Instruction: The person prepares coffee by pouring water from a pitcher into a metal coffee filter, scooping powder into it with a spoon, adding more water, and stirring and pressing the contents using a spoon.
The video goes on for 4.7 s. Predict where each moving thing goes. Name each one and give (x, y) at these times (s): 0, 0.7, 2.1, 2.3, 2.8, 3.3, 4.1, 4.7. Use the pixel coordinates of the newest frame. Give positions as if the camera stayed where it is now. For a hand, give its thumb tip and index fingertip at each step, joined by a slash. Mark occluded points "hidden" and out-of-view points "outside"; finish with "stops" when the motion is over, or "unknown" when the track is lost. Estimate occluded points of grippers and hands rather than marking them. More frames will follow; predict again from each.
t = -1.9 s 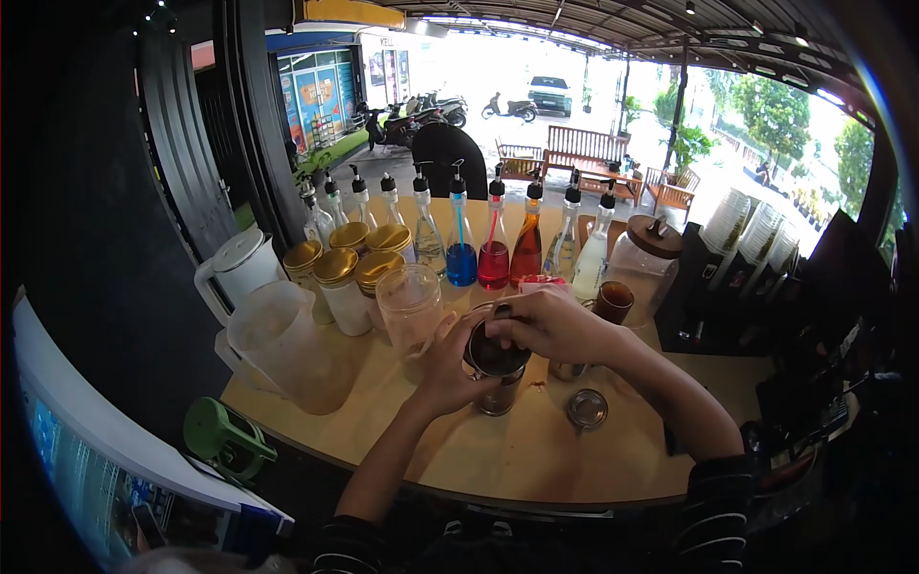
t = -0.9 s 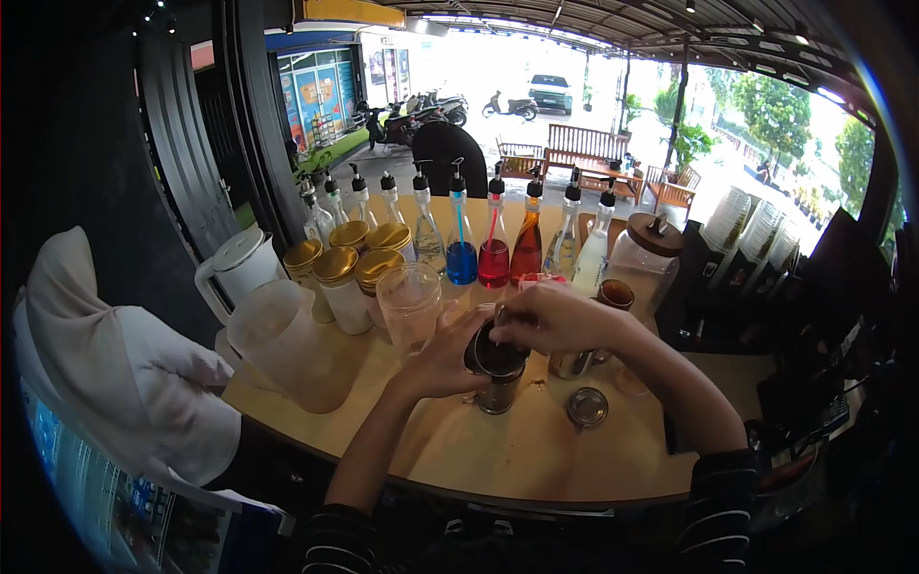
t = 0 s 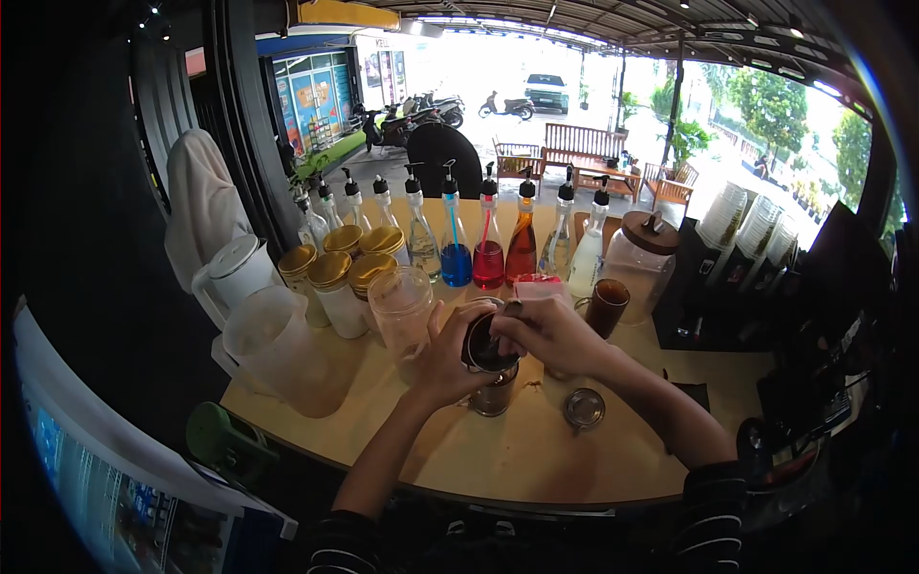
long metal spoon: (501, 327) (507, 323) (505, 345) (506, 341) (508, 346) (509, 349) (518, 351) (517, 333)
left hand: (507, 375)/(490, 308) (498, 369)/(466, 305) (503, 366)/(466, 311) (504, 368)/(469, 312) (510, 371)/(474, 316) (506, 373)/(476, 313) (504, 385)/(491, 318) (504, 384)/(491, 315)
right hand: (498, 324)/(506, 335) (515, 320)/(511, 329) (526, 356)/(514, 338) (530, 352)/(520, 334) (527, 354)/(518, 338) (530, 360)/(516, 345) (528, 344)/(522, 343) (520, 342)/(517, 339)

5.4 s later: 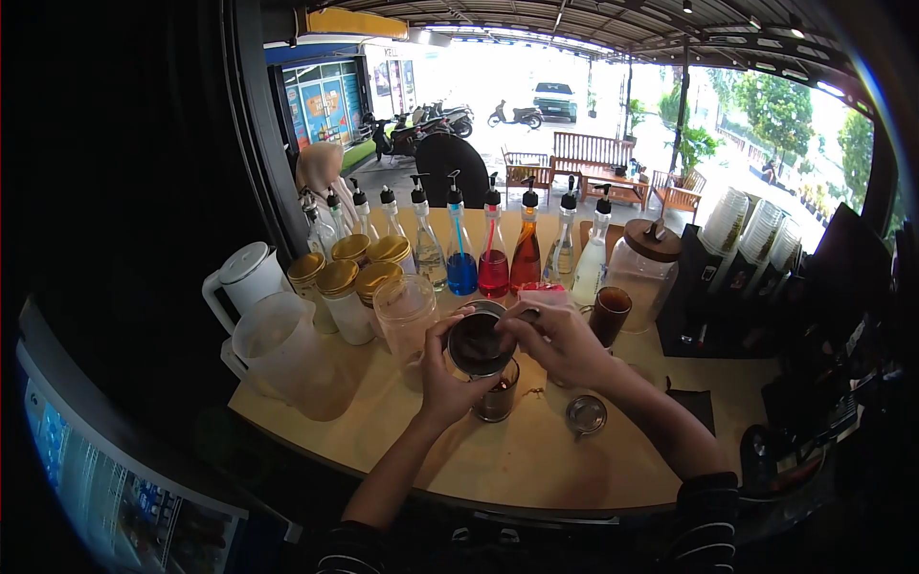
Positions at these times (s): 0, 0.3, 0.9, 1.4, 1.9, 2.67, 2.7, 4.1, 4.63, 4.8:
metal coffee filter: (480, 344) (482, 342) (491, 351) (492, 360) stops
long metal spoon: (511, 327) (505, 331) (515, 329) (505, 348) (513, 335) (469, 339) (467, 339) (456, 340) (454, 339) (447, 335)
small steel pitcher: (563, 378) (563, 378) (563, 378) (563, 378) (563, 378) (574, 358) (575, 358) (529, 308) (539, 309) (540, 310)
left hand: (502, 370)/(461, 317) (509, 369)/(466, 320) (510, 373)/(472, 325) (514, 381)/(476, 324) (497, 349)/(496, 343) (470, 341)/(469, 336) (468, 341)/(468, 336) (461, 341)/(464, 334) (454, 340)/(458, 333) (447, 336)/(450, 332)
right hand: (509, 330)/(504, 329) (510, 329)/(504, 327) (521, 319)/(524, 323) (503, 345)/(506, 340) (533, 343)/(534, 322) (600, 352)/(596, 359) (600, 349)/(597, 357) (548, 291)/(562, 285) (555, 294)/(569, 288) (555, 294)/(571, 289)

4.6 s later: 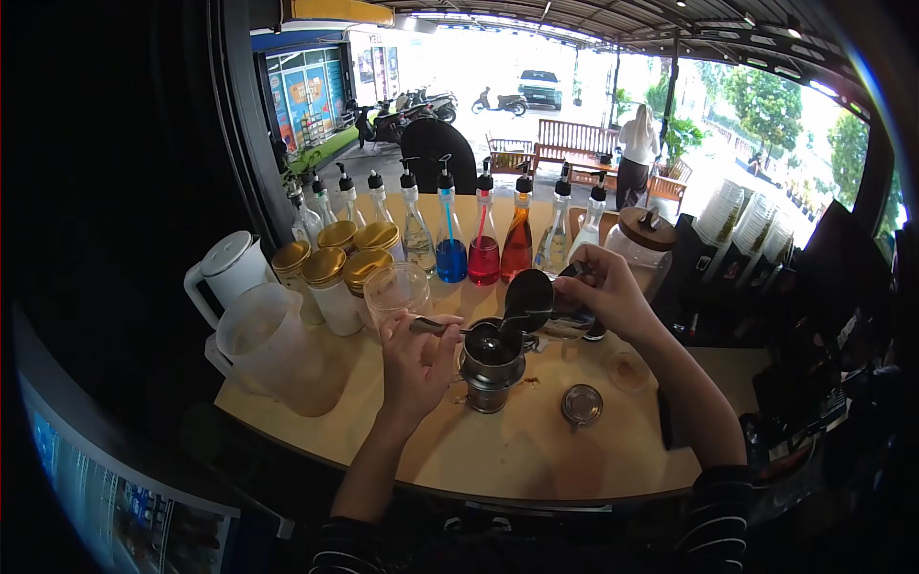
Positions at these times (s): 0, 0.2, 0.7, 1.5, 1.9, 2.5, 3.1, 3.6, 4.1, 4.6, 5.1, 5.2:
long metal spoon: (452, 330) (445, 326) (430, 327) (433, 331) (438, 331) (446, 333) (463, 339) (492, 348) (512, 355) (516, 345) stops
small steel pitcher: (543, 298) (544, 300) (550, 295) (540, 288) (546, 303) (580, 317) (568, 355) (558, 373) stops
left hand: (453, 332)/(456, 324) (445, 328)/(448, 323) (428, 329)/(429, 329) (432, 332)/(434, 330) (435, 332)/(437, 332) (446, 335)/(447, 328) (471, 343)/(469, 332) (495, 351)/(500, 342) (509, 381)/(472, 325) stops
right hand: (556, 282)/(571, 276) (556, 282)/(573, 278) (564, 276)/(583, 273) (550, 264)/(569, 261) (558, 280)/(573, 270) (604, 291)/(613, 294) (589, 340)/(597, 344) (566, 358)/(570, 324) (522, 362)/(522, 348) (522, 353)/(520, 339) (522, 347)/(518, 336) (522, 343)/(518, 334)

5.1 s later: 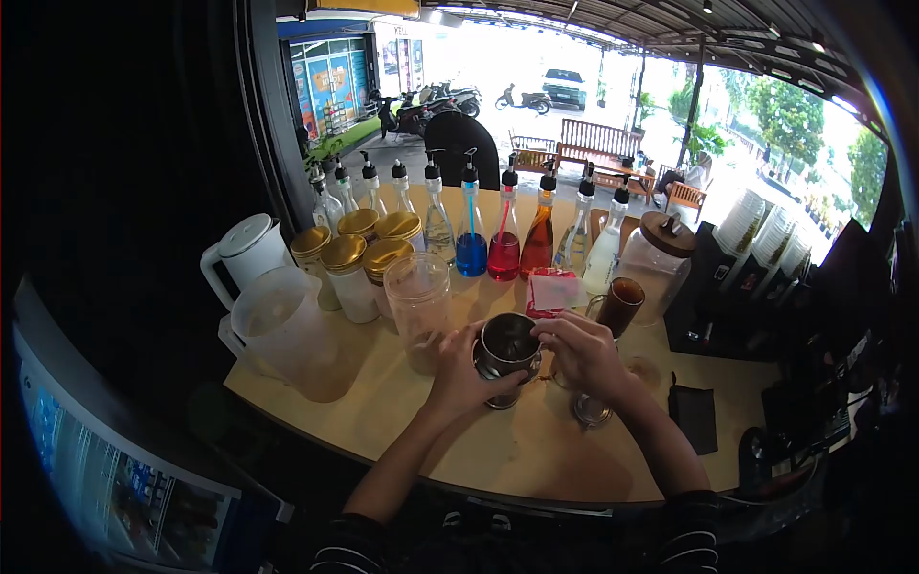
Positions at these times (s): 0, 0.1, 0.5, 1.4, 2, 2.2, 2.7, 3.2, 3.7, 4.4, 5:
metal coffee filter: (507, 346) (508, 346) (510, 343) (511, 328) (516, 332) (510, 331) (499, 323) (505, 324) (508, 326) (505, 312) (504, 310)
long metal spoon: (530, 337) (531, 337) (528, 338) (535, 327) (529, 307) (517, 316) (520, 320) (521, 317) (540, 311) (604, 310) (558, 380)
left hand: (523, 377)/(491, 323) (525, 376)/(493, 324) (534, 369)/(499, 320) (518, 365)/(507, 296) (527, 370)/(515, 297) (525, 367)/(507, 295) (523, 351)/(483, 297) (532, 355)/(492, 299) (519, 363)/(501, 296) (522, 348)/(497, 285) (519, 344)/(491, 283)
right hand: (540, 344)/(537, 333) (541, 340)/(538, 331) (541, 347)/(537, 335) (563, 318)/(549, 318) (530, 307)/(529, 301) (519, 321)/(516, 317) (536, 305)/(530, 315) (539, 308)/(534, 310) (551, 302)/(547, 316) (650, 305)/(638, 310) (564, 395)/(563, 384)

